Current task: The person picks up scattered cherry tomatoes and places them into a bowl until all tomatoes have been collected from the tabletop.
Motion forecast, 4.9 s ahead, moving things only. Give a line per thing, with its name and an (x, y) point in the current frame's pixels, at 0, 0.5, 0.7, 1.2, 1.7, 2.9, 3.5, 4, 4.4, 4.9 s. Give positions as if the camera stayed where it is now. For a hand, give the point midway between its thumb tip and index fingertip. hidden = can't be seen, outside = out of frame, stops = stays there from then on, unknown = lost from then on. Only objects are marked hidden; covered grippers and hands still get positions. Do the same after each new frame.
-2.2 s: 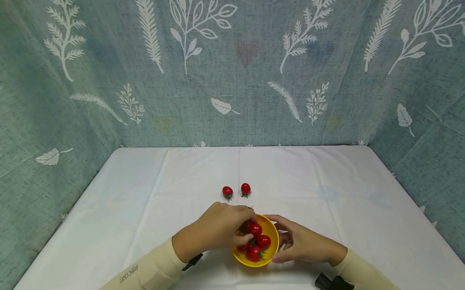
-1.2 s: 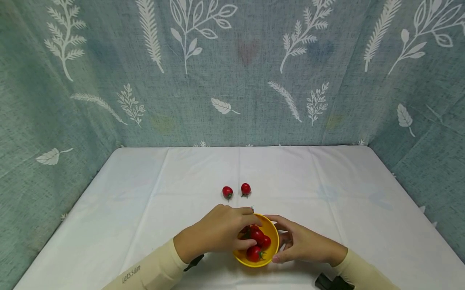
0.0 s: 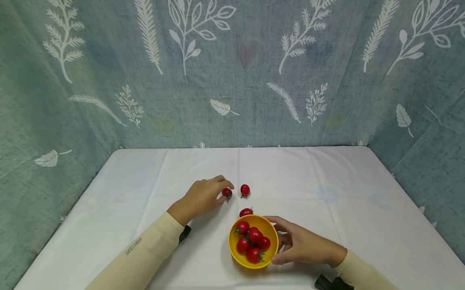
red cherry tomato: (227, 193) (226, 192) (226, 193) (225, 194) (226, 195) (240, 222) (245, 231) (247, 236) stops
left hand: (221, 194) (219, 195) (219, 196) (219, 196) (219, 199) (232, 223) (236, 233) (238, 237) (239, 214) (233, 190)

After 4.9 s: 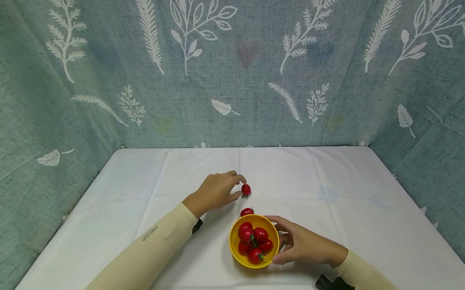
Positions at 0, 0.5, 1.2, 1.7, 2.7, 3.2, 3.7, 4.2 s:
red cherry tomato: (246, 189) (246, 189) (245, 190) (243, 189) (252, 229) (256, 239) stops
left hand: (234, 190) (239, 190) (237, 192) (235, 193) (244, 230) (247, 243) (248, 243) (243, 225)

